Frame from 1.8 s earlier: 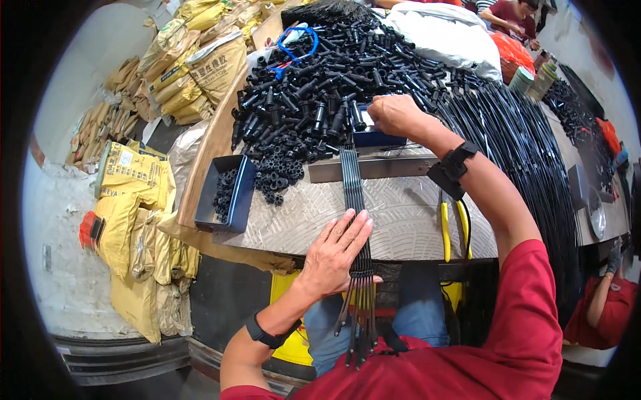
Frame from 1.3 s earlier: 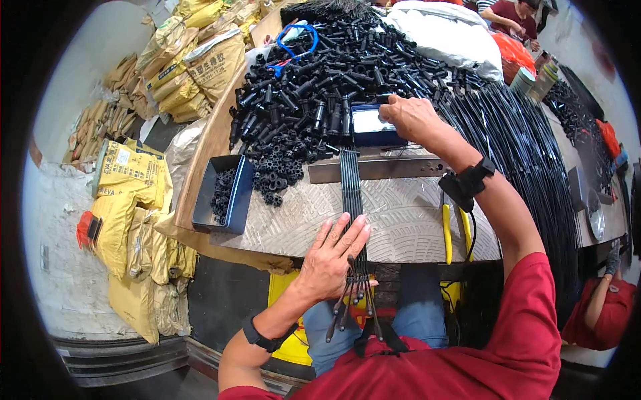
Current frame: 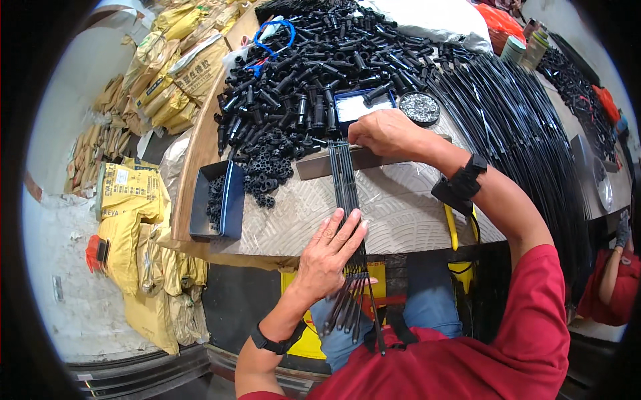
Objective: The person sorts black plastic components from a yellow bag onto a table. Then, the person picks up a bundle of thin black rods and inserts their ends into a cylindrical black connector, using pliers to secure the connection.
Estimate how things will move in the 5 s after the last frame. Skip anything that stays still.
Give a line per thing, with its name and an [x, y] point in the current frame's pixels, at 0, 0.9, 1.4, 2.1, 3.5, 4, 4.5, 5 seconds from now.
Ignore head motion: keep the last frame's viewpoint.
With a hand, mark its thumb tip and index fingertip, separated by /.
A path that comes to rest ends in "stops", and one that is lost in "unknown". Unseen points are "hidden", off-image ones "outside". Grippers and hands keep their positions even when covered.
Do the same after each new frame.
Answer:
left hand: [374, 276]/[364, 225] [351, 260]/[363, 222] [359, 265]/[369, 225] [378, 280]/[367, 225] unknown
right hand: [361, 141]/[357, 139] [362, 139]/[360, 139] [360, 140]/[358, 140] [364, 104]/[365, 102] [377, 140]/[366, 138] stops

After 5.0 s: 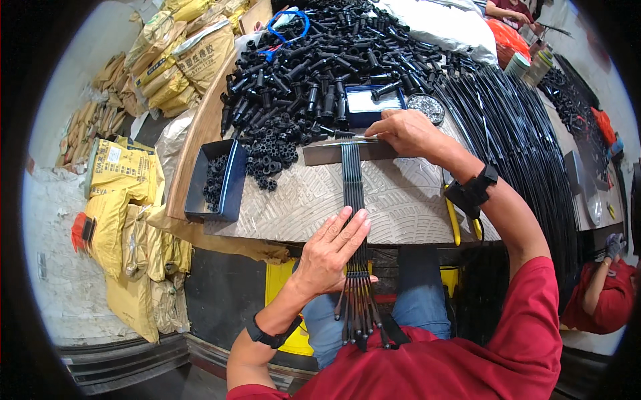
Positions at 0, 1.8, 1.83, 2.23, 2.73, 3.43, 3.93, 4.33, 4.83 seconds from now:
bundle of thin black rods: [357, 243] [362, 205] [363, 204] [358, 246] [361, 275] [359, 273] stops
thin silver wire: [353, 141] [343, 121] [346, 121] [343, 155] [347, 183] [344, 180] [344, 179] [333, 181] hidden
thin silver wire: hidden hidden hidden hidden [407, 243] [397, 248] [402, 259] [391, 265] [337, 255]
left hand: [375, 274]/[367, 223] [366, 232]/[372, 200] [365, 231]/[373, 198] [392, 291]/[392, 193] [384, 258]/[397, 231] [382, 258]/[395, 235] [381, 263]/[396, 236] [389, 279]/[407, 241] [385, 261]/[383, 223]
right hand: [382, 135]/[369, 133] [382, 92]/[383, 89] [385, 90]/[385, 85] [491, 307]/[489, 299] [423, 256]/[408, 252] [428, 249]/[410, 250] [438, 253]/[421, 262] [436, 262]/[424, 265] [385, 291]/[345, 282]

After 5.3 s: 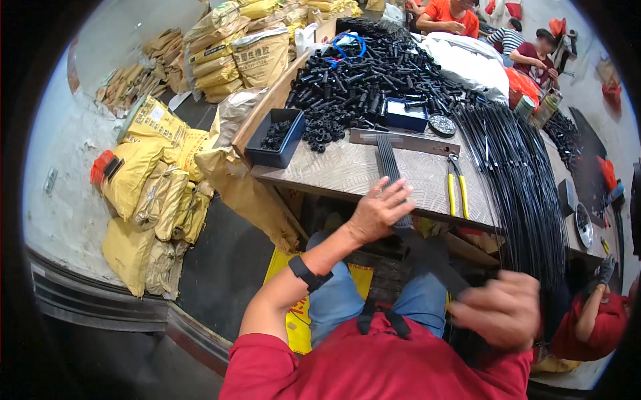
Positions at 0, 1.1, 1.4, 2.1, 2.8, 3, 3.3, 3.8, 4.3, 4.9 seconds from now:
bundle of thin black rods: [413, 238] [379, 247] [375, 267] [397, 263] [387, 278] [386, 290] [386, 285] [385, 293] [386, 296] [391, 309]
long black cylindrical connector: [416, 104] [416, 104] [416, 104] [416, 104] [416, 104] [416, 104] [409, 99] [425, 120] [452, 162] [446, 226]
short black cylindrical connector: hidden hidden hidden hidden [380, 128] [380, 128] [380, 128] [402, 139] [435, 157] [436, 202]
thin silver wire: hidden [380, 232] [376, 261] [405, 232] [385, 226] [387, 231] [389, 229] [388, 229] [392, 225] [395, 234]
thin silver wire: hidden [380, 227] [377, 257] [407, 228] [388, 220] [391, 226] [393, 224] [393, 223] [396, 219] [393, 228]
left hand: [403, 224]/[412, 202] [385, 282]/[380, 278] [388, 287]/[382, 283] [386, 267]/[385, 256] [390, 234]/[399, 240] [396, 239]/[401, 242] [397, 236]/[403, 238] [398, 236]/[404, 240] [380, 225]/[394, 229] [392, 235]/[399, 235]
right hand: [462, 321]/[461, 310] [371, 294]/[364, 283] [382, 292]/[378, 286] [383, 288]/[375, 289] [411, 171]/[388, 170] [419, 103]/[416, 100] [419, 101]/[418, 100] [386, 127]/[388, 127] [438, 170]/[441, 166] [441, 207]/[435, 197]

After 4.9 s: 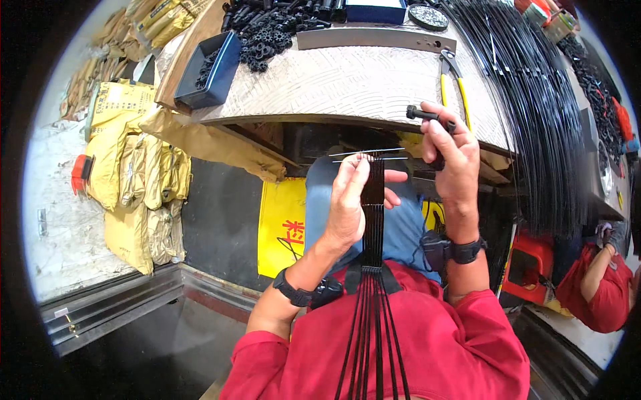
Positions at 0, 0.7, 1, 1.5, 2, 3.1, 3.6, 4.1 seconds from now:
long black cylindrical connector: [439, 155] [406, 132] [402, 136] [398, 134] [398, 138] [412, 176] [400, 182] [398, 184]
short black cylindrical connector: [425, 115] [384, 155] [383, 160] [389, 160] [386, 168] [351, 156] [348, 159] [343, 164]
thin silver wire: [371, 160] [398, 177] [404, 186] [408, 190] [406, 179] [374, 169] [370, 171] [367, 173]
thin silver wire: [368, 152] [389, 171] [399, 179] [405, 183] [401, 172] [370, 162] [370, 162] [365, 165]
left hand: [366, 162]/[378, 160] [381, 190]/[381, 177] [384, 198]/[377, 173] [392, 202]/[383, 174] [390, 191]/[379, 180] [359, 178]/[350, 161] [359, 182]/[348, 165] [353, 186]/[339, 166]
right hand: [433, 122]/[424, 106] [385, 131]/[378, 134] [378, 140]/[377, 144] [373, 136]/[381, 145] [369, 152]/[385, 151] [420, 149]/[391, 139] [386, 175]/[385, 145] [370, 177]/[369, 155]

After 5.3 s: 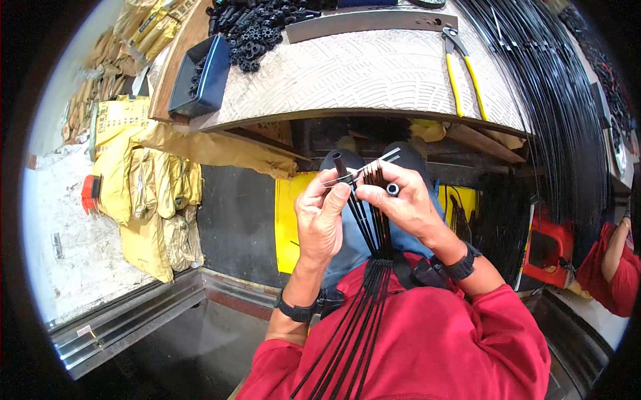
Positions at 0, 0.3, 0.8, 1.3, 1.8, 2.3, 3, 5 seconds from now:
bundle of thin black rods: [381, 258] [381, 256] [384, 255] [373, 261] [376, 262] [373, 262] [375, 256] [264, 229]
long black cylindrical connector: [393, 189] [409, 166] [447, 109] [367, 126] [365, 126] [359, 132] [335, 140] [254, 188]
short black cylindrical connector: [342, 169] [335, 168] [351, 155] hidden hidden hidden hidden hidden
thin silver wire: [369, 172] [367, 166] [388, 158] [390, 160] [386, 158] [377, 159] [364, 160] hidden
thin silver wire: [365, 166] [362, 159] [385, 152] [389, 156] [385, 154] [377, 153] [365, 152] hidden
left hand: [342, 187]/[346, 169] [339, 186]/[337, 164] [356, 171]/[359, 150] [372, 172]/[372, 156] [370, 171]/[369, 152] [367, 167]/[365, 148] [341, 175]/[345, 152] [268, 210]/[262, 197]
right hand: [358, 191]/[357, 186] [354, 191]/[348, 184] [480, 92]/[429, 93] [358, 137]/[345, 106] [357, 136]/[351, 113] [347, 142]/[356, 120] [355, 181]/[376, 150] [291, 220]/[301, 211]

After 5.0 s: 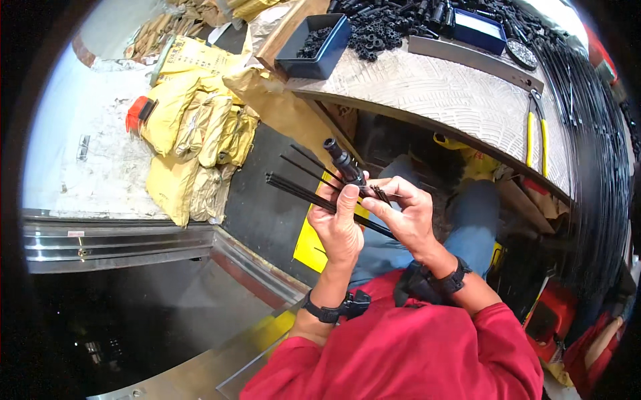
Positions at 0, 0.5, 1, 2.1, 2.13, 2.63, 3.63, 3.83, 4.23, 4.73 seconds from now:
bundle of thin black rods: [335, 203] [338, 207] [337, 201] [340, 206] [339, 206] [328, 217] [386, 205] [405, 197] [387, 213] [426, 212]
long black cylindrical connector: [344, 162] [340, 166] [333, 165] [333, 177] [333, 177] [330, 197] [371, 181] [411, 173] [395, 210] [446, 217]
yellow-handled pliers: [536, 130] [536, 130] [536, 130] [536, 130] [536, 130] [536, 130] [536, 130] [534, 120] [549, 130] [509, 214]
left hand: [349, 186]/[346, 173] [345, 193]/[345, 176] [340, 189]/[342, 172] [334, 199]/[348, 182] [334, 199]/[348, 182] [337, 223]/[357, 204] [405, 190]/[394, 163] [429, 194]/[428, 192] [416, 222]/[409, 211] [432, 233]/[435, 178]
right hand: [364, 203]/[375, 199] [364, 203]/[373, 196] [359, 205]/[372, 198] [357, 209]/[370, 206] [357, 209]/[370, 205] [354, 229]/[373, 202] [503, 138]/[515, 130] [525, 135]/[541, 142] [549, 135]/[557, 142] [515, 207]/[508, 187]

